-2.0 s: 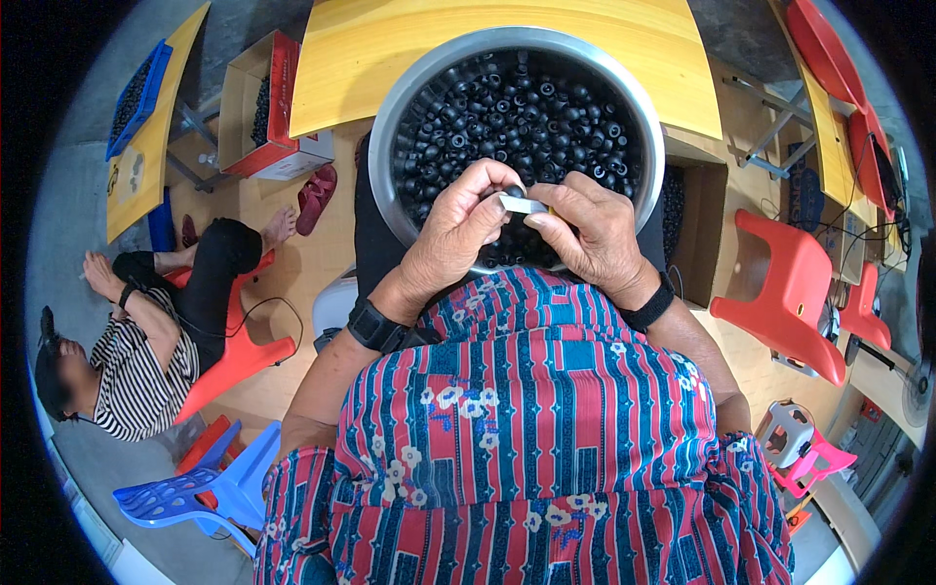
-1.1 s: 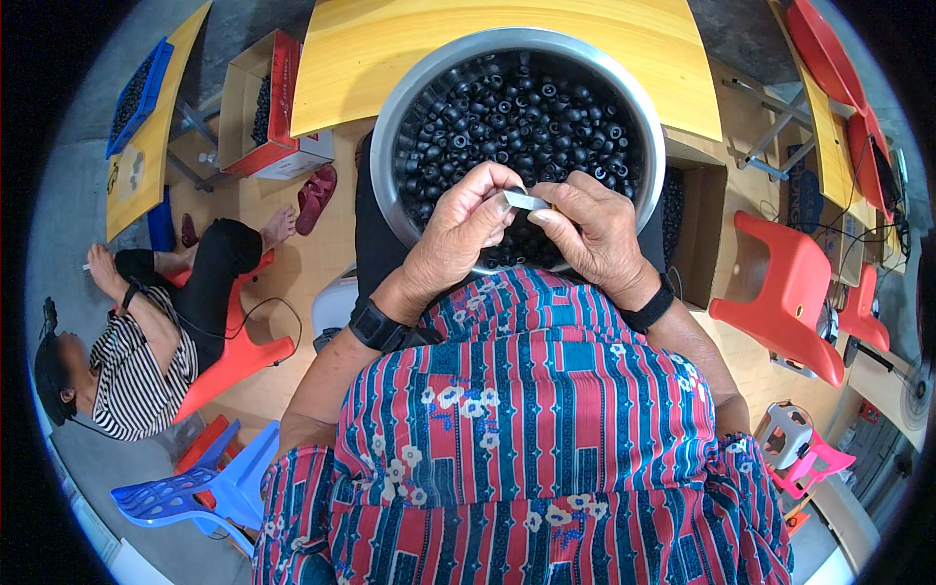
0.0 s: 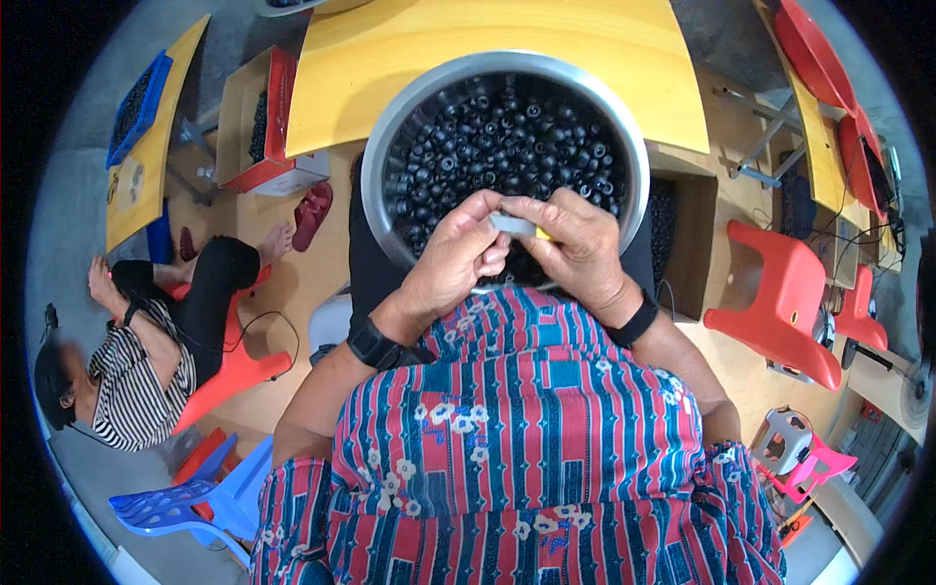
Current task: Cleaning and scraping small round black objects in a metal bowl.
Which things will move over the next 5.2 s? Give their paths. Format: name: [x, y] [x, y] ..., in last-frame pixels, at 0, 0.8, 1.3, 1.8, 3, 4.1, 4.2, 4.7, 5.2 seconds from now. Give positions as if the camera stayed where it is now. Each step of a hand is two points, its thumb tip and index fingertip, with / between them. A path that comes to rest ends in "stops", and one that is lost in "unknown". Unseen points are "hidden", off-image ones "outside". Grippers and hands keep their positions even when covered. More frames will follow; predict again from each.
yellow utility knife: [531, 230] [563, 217] [565, 217] [562, 213] [557, 215] [525, 224] [525, 224] [528, 193] [529, 226]
small round black cap: [499, 219] [490, 193] hidden hidden hidden hidden hidden hidden hidden
small round black cap: hidden hidden hidden hidden [516, 215] [504, 216] [504, 216] [494, 214] [501, 223]
left hand: [496, 213]/[515, 209] [485, 164]/[501, 168] [513, 163]/[526, 144] [526, 168]/[534, 147] [506, 213]/[519, 215] [497, 219]/[509, 210] [497, 219]/[508, 211] [488, 216]/[499, 214] [492, 217]/[506, 210]
right hand: [522, 235]/[508, 201] [546, 211]/[543, 203] [544, 211]/[545, 200] [542, 213]/[545, 202] [521, 228]/[531, 206] [522, 234]/[527, 221] [522, 232]/[527, 222] [531, 205]/[534, 198] [513, 234]/[504, 200]

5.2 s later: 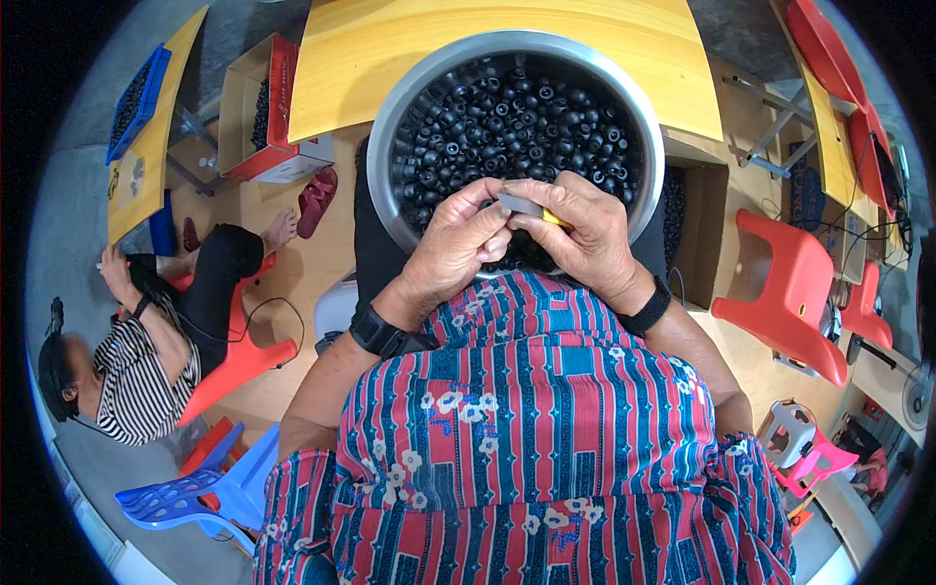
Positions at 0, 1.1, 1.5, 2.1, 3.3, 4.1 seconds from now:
yellow utility knife: [540, 214] [540, 209] [542, 202] [578, 184] [562, 199] [552, 207]
left hand: [501, 204]/[515, 196] [504, 202]/[515, 194] [506, 208]/[515, 200] [512, 160]/[524, 168] [514, 205]/[517, 199] [511, 206]/[524, 208]
right hand: [523, 222]/[514, 187] [529, 220]/[538, 198] [528, 215]/[543, 200] [565, 193]/[570, 185] [531, 213]/[531, 184] [524, 221]/[525, 196]

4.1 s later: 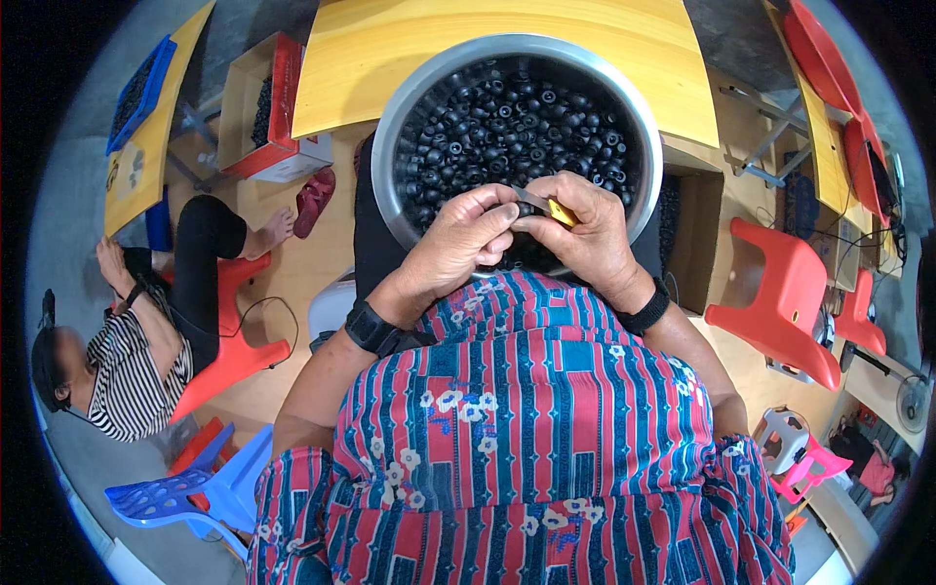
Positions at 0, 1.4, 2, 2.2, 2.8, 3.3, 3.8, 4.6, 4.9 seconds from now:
yellow utility knife: [551, 208] [528, 204] [537, 208] [534, 213] [533, 199] [536, 214] [542, 211] [612, 157] [641, 124]
small round black cap: [524, 208] [504, 201] [505, 205] [506, 201] [508, 211] [500, 214] [516, 213] [520, 188] [511, 184]
left hand: [511, 207]/[524, 209] [499, 202]/[512, 199] [496, 198]/[510, 194] [498, 202]/[513, 196] [502, 210]/[515, 209] [501, 205]/[514, 201] [506, 202]/[519, 196] [513, 189]/[527, 187] [503, 191]/[519, 178]
right hand: [524, 221]/[525, 196] [529, 214]/[535, 203] [532, 218]/[536, 204] [527, 227]/[532, 211] [533, 211]/[540, 199] [518, 223]/[513, 195] [532, 214]/[539, 207] [582, 176]/[588, 143] [613, 134]/[606, 113]

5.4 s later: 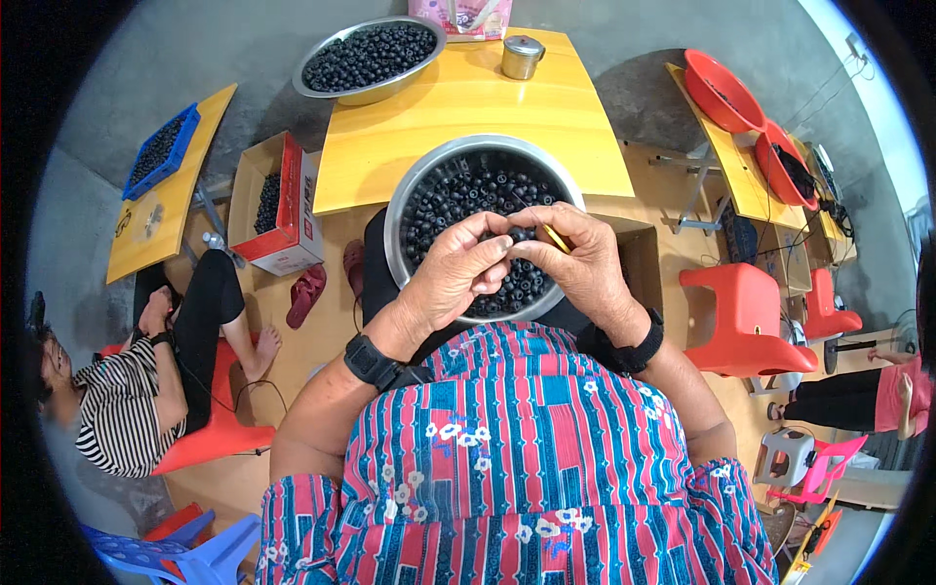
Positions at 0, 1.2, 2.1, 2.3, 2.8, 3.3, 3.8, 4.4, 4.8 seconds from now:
yellow utility knife: [553, 235] [536, 255] [519, 264] [517, 264] [549, 255] [532, 244] [521, 256] [509, 269] [516, 286]
small round black cap: [519, 234] [511, 261] [501, 257] [497, 256] [502, 258] [518, 283] [642, 229] hidden hidden
left hand: [503, 237]/[510, 233] [495, 257]/[513, 253] [491, 252]/[505, 258] [488, 252]/[503, 259] [493, 252]/[506, 259] [516, 270]/[520, 286] [644, 216]/[643, 225] [511, 234]/[523, 232] [439, 275]/[446, 269]
right hand: [521, 249]/[518, 223] [510, 276]/[504, 249] [517, 275]/[527, 260] [514, 272]/[524, 263] [530, 257]/[527, 237] [509, 251]/[508, 251] [479, 267]/[487, 232] [489, 276]/[488, 265] [500, 291]/[500, 287]

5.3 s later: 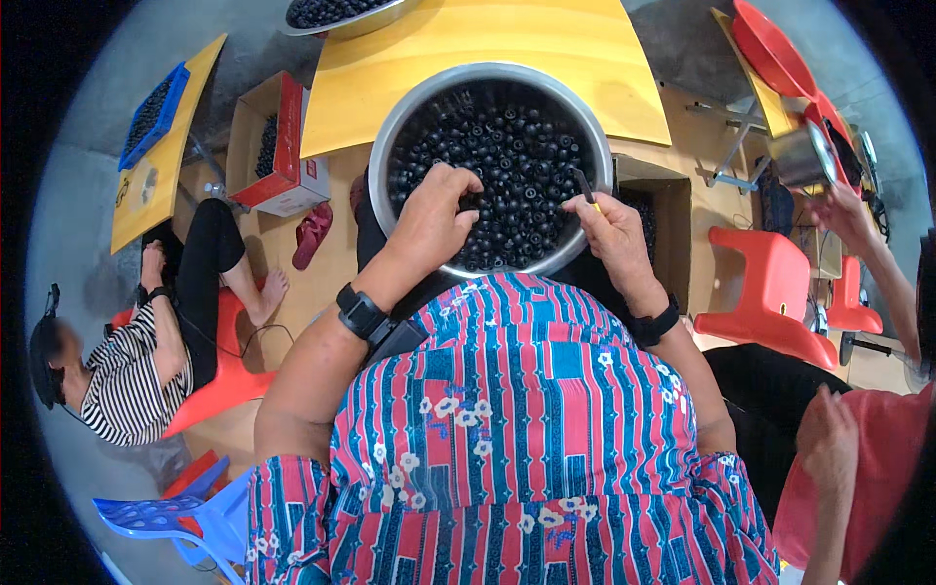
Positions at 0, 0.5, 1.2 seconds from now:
left hand: [471, 215]/[474, 190] [514, 200]/[524, 177] [519, 196]/[534, 181]

